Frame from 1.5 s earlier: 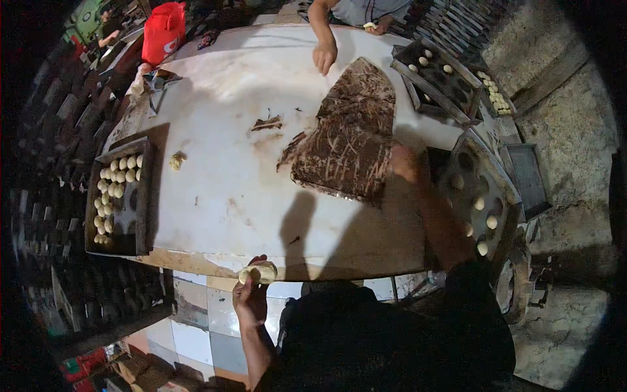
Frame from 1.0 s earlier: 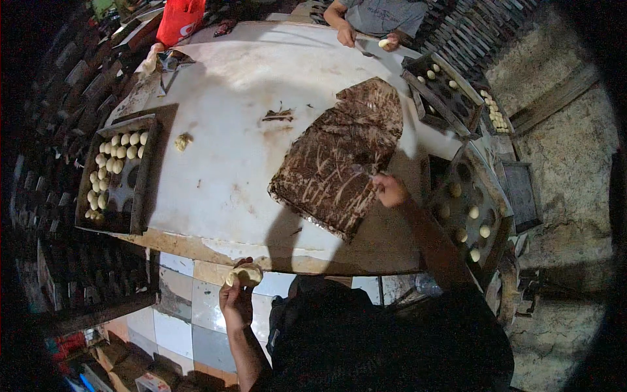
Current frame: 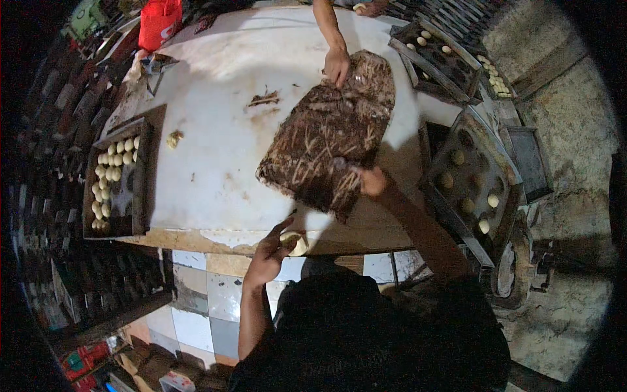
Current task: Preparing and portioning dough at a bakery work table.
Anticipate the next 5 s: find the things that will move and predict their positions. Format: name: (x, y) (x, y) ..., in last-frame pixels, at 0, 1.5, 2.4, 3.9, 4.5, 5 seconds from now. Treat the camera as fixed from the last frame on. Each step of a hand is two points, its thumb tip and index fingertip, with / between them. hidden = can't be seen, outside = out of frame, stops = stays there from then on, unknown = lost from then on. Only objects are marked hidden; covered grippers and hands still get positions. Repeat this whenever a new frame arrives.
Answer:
pale dough ball: (293, 243) (244, 293) (257, 285) (278, 229) (249, 229) (228, 270)
metal spoon: (349, 167) (367, 161) (342, 188) (311, 202) (354, 192) (356, 191)
left hand: (293, 247)/(301, 240) (243, 298)/(244, 278) (253, 289)/(254, 268) (264, 234)/(271, 219) (232, 238)/(241, 221) (209, 281)/(220, 256)
right hand: (365, 188)/(364, 169) (380, 174)/(373, 159) (354, 208)/(341, 194) (334, 210)/(329, 208) (368, 216)/(361, 195) (376, 203)/(364, 198)

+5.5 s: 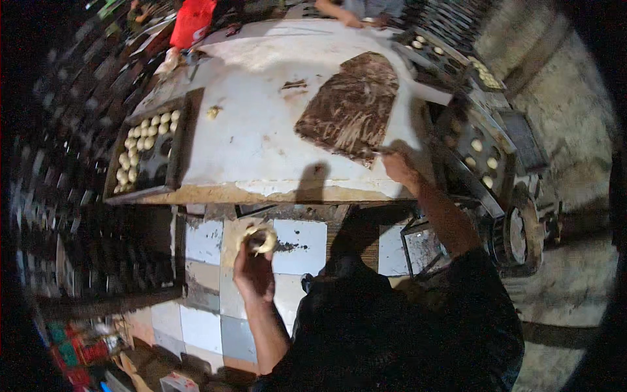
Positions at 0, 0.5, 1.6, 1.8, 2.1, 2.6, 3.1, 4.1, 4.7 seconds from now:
pale dough ball: (259, 239) (305, 180) (276, 269) (327, 244) (436, 177) hidden hidden (463, 110) (463, 110)
pale dough ball: hidden hidden hidden hidden hidden hidden hidden (192, 112) (382, 144)
left hand: (240, 243)/(252, 228) (307, 192)/(295, 177) (279, 291)/(267, 251) (332, 265)/(341, 257) (471, 187)/(423, 129) (462, 171)/(458, 161) (356, 159)/(351, 149) (196, 116)/(181, 111) (379, 148)/(374, 134)
right hand: (377, 168)/(374, 152) (331, 170)/(326, 172) (285, 281)/(283, 259) (348, 257)/(347, 237) (446, 185)/(450, 168) (468, 153)/(467, 139) (457, 116)/(457, 106) (381, 147)/(382, 139) (393, 145)/(386, 123)

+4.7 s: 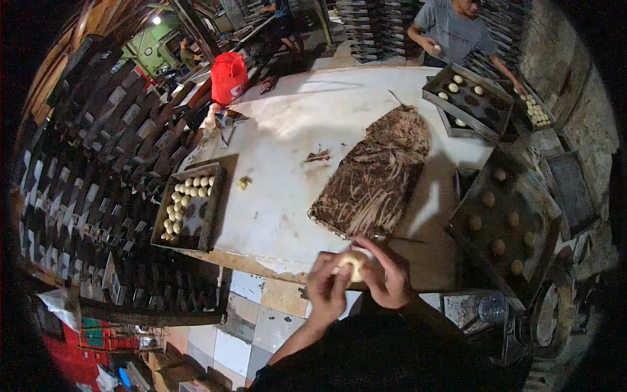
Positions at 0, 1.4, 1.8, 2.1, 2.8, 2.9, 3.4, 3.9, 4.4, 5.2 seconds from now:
pale dough ball: (351, 266) (272, 277) (269, 282) (263, 286) (256, 298) (257, 299) (312, 274) hidden hidden (317, 232)
metal spoon: (404, 239) hidden (364, 205) (362, 211) (360, 197) (358, 196) (347, 189) (334, 230) (318, 221) (385, 230)
left hand: (348, 268)/(348, 251) (267, 287)/(278, 278) (266, 293)/(274, 283) (261, 296)/(269, 285) (256, 308)/(262, 295) (256, 309)/(263, 298) (319, 275)/(325, 267) (338, 267)/(335, 271) (332, 269)/(330, 272) (304, 234)/(315, 227)
right hand: (359, 269)/(358, 243) (385, 211)/(390, 206) (383, 210)/(377, 202) (381, 217)/(377, 214) (374, 208)/(369, 209) (372, 207)/(368, 208) (364, 197)/(360, 196) (347, 229)/(343, 227) (333, 225)/(337, 234) (393, 242)/(389, 232)

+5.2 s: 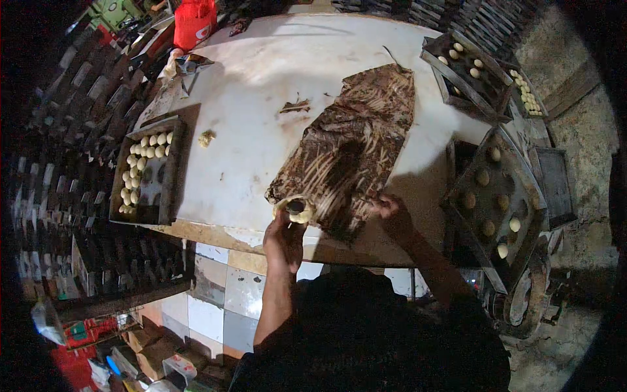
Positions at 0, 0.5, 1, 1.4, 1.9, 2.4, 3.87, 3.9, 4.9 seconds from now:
pale dough ball: (295, 209) (238, 263) (211, 349) (248, 363) (445, 313) hidden (524, 204) stops
pale dough ball: (141, 164) (141, 164) (141, 164) (141, 164) (141, 164) hidden (128, 191) (131, 193) (262, 308)
metal spoon: (366, 200) (378, 213) stops
left hand: (278, 211)/(291, 200) (266, 282)/(229, 261) (216, 365)/(202, 349) (234, 381)/(251, 356) (481, 326)/(483, 272) (480, 252)/(479, 254) (131, 202)/(128, 205) (140, 195)/(135, 195) (270, 310)/(276, 300)
right hand: (374, 212)/(370, 201) (242, 289)/(243, 274) (205, 368)/(197, 352) (256, 381)/(250, 373) (459, 321)/(469, 313) (496, 262)/(497, 248) (459, 213)/(461, 198) (435, 216)/(433, 200) (271, 282)/(271, 276)

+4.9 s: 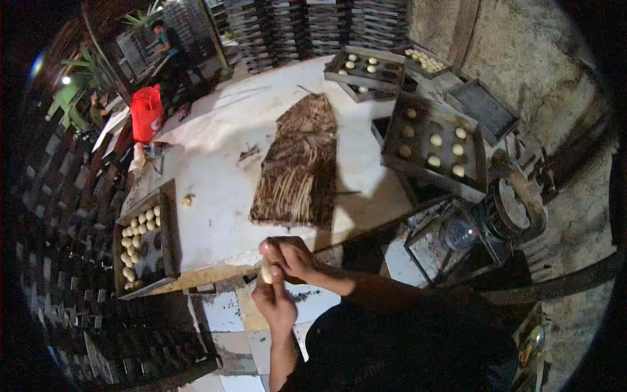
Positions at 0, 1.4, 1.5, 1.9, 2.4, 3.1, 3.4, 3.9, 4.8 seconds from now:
pale dough ball: (267, 271) hidden hidden hidden hidden (272, 202) (279, 202) (261, 239) (248, 350)
metal spoon: (344, 193) (298, 187) (294, 158) (291, 146) (272, 167) (291, 184) (306, 197) (335, 195) (335, 195)
left hand: (274, 269)/(278, 266) (303, 252)/(303, 250) (306, 259)/(305, 252) (308, 252)/(303, 243) (307, 244)/(303, 243) (260, 204)/(267, 201) (263, 207)/(271, 201) (240, 250)/(248, 235) (250, 362)/(231, 349)
right hand: (268, 250)/(268, 253) (318, 188)/(312, 184) (309, 183)/(304, 180) (300, 154)/(303, 156) (285, 160)/(292, 160) (308, 188)/(301, 181) (328, 203)/(319, 195) (279, 222)/(274, 223) (247, 356)/(238, 342)

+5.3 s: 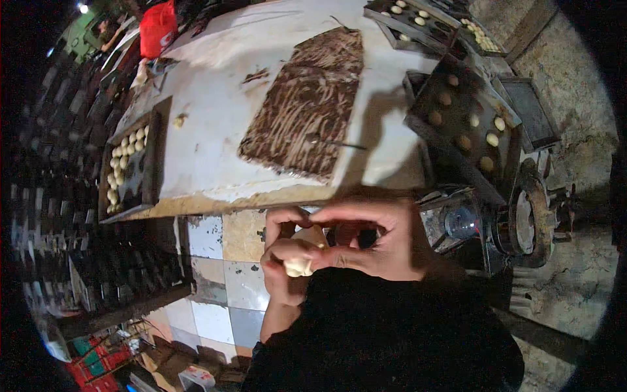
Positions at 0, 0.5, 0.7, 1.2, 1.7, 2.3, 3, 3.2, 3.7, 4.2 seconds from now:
pale dough ball: (306, 251) (508, 102) (470, 120) (486, 97) hidden hidden hidden hidden hidden (344, 184)
empty metal baking tray: hidden hidden hidden hidden hidden (65, 315) (75, 295) (67, 290) (53, 270) (54, 238)
left hand: (273, 269)/(314, 239) (500, 142)/(480, 128) (466, 141)/(458, 136) (451, 150)/(445, 129) (309, 201)/(299, 189) (160, 316)/(156, 313) (241, 341)/(244, 338) (233, 342)/(236, 339) (218, 338)/(221, 337) (232, 318)/(237, 316)
right hand: (322, 252)/(324, 231) (485, 145)/(484, 134) (488, 139)/(485, 128) (489, 99)/(485, 96) (432, 75)/(433, 60) (127, 276)/(122, 271) (88, 287)/(91, 284) (74, 275)/(78, 272) (71, 232)/(74, 237) (265, 262)/(280, 225)

